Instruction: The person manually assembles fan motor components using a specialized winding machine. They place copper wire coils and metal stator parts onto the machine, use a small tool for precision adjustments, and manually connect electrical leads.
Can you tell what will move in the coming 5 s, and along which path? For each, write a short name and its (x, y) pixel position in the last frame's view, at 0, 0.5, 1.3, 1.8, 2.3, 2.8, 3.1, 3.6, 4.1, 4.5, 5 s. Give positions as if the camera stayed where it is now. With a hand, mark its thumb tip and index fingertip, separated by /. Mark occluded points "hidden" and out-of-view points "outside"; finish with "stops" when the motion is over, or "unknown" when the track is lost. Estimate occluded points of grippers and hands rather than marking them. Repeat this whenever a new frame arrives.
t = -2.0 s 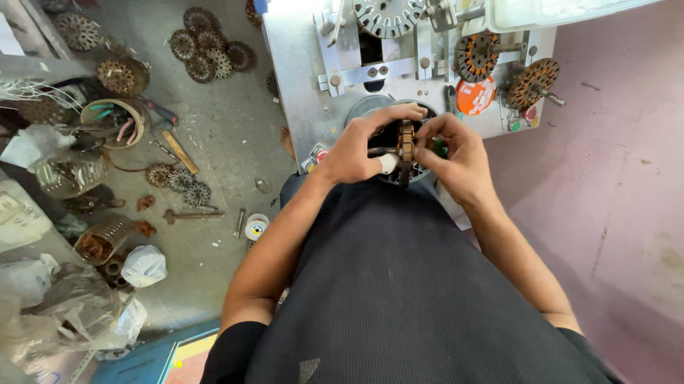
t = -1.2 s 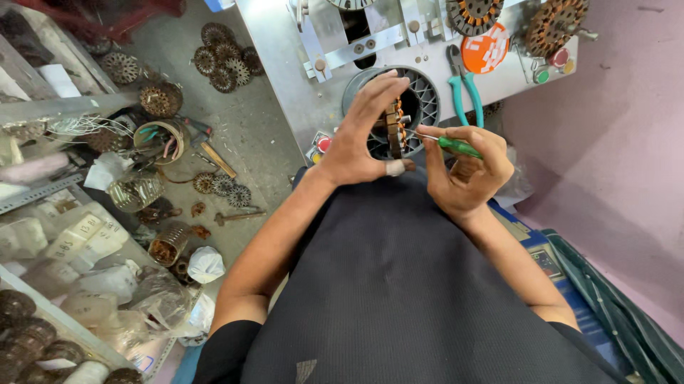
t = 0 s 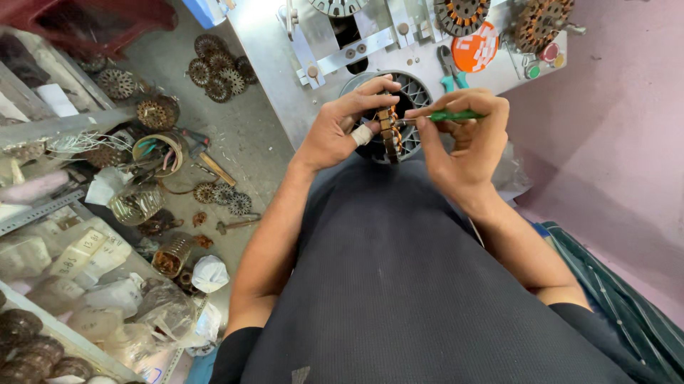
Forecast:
copper-wound stator with shaft: (390, 131) (387, 134) (382, 119) (382, 119) (382, 119) (391, 124) (389, 131) (387, 129) stops
green-handled screwdriver: (442, 115) (425, 99) (484, 53) (488, 55) (470, 164) (453, 156) (437, 155) (424, 152) (432, 149) (435, 148) (420, 148)
small white insulation strip: hidden hidden hidden hidden (418, 145) (412, 136) (403, 128) (399, 125) (400, 127) (399, 126) (396, 122)
left hand: (376, 129)/(393, 100) (375, 132)/(391, 106) (359, 270)/(364, 252) (360, 209)/(370, 191) (406, 151)/(406, 144) (377, 143)/(377, 118) (380, 136)/(395, 96) (384, 135)/(395, 103) (376, 131)/(392, 104) stops
right hand: (421, 115)/(456, 100) (405, 114)/(422, 86) (475, 54)/(477, 45) (472, 49)/(483, 39) (424, 145)/(428, 136) (420, 138)/(423, 129) (410, 135)/(412, 125) (403, 133)/(403, 125) (407, 132)/(411, 127) (405, 132)/(407, 125) (400, 131)/(399, 125)

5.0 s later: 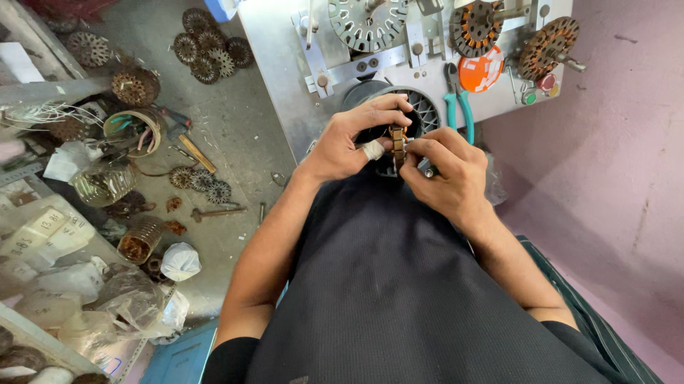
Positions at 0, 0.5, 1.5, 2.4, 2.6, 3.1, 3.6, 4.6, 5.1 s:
green-handled screwdriver: (430, 170) (449, 141) (463, 126) (436, 187) (439, 150) (449, 132) (428, 147) (455, 168) (469, 178)
left hand: (382, 145)/(404, 122) (384, 152)/(405, 121) (398, 182)/(401, 94) (384, 151)/(405, 117) (383, 152)/(404, 119) (383, 143)/(405, 115) (382, 143)/(402, 115) (375, 134)/(388, 101) (422, 161)/(424, 152)
right hand: (410, 151)/(411, 145) (415, 151)/(413, 138) (458, 127)/(475, 96) (416, 164)/(443, 191) (423, 147)/(458, 165) (430, 135)/(462, 127) (416, 141)/(432, 145) (477, 80)/(483, 75) (431, 164)/(442, 158)

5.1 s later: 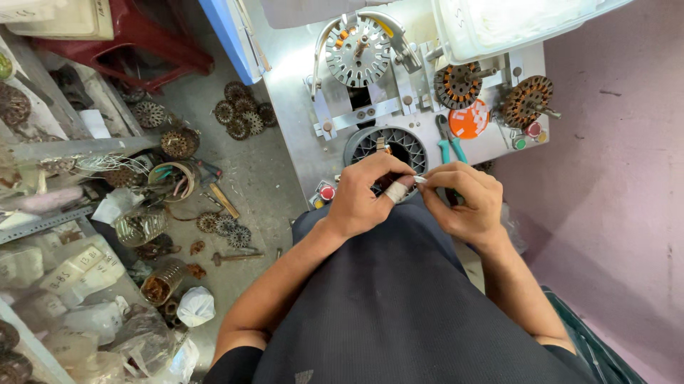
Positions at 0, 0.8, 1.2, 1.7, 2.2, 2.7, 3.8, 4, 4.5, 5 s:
copper-wound stator with shaft: (384, 149) (384, 149) (390, 165) (385, 166) (379, 169) (375, 171) (374, 174) (371, 174) (362, 165) (389, 159)
green-handled screwdriver: (453, 196) (443, 188) (434, 188) (423, 189) (427, 175) (428, 174) (434, 156) (429, 159) (463, 152) (462, 170)
small white insulation strip: (419, 179) (411, 172) (405, 169) (400, 167) (397, 168) hidden hidden hidden hidden hidden
left hand: (410, 180)/(411, 171) (380, 176)/(383, 159) (385, 176)/(402, 148) (382, 173)/(397, 152) (380, 171)/(395, 151) (379, 173)/(394, 152) (381, 177)/(394, 150) (377, 175)/(391, 146) (399, 206)/(388, 125) (408, 203)/(385, 130)
right hand: (420, 185)/(428, 178) (414, 177)/(422, 167) (410, 174)/(414, 167) (403, 174)/(405, 169) (405, 173)/(403, 165) (403, 174)/(403, 165) (402, 170)/(406, 161) (403, 172)/(407, 161) (464, 144)/(474, 129) (441, 171)/(483, 160)

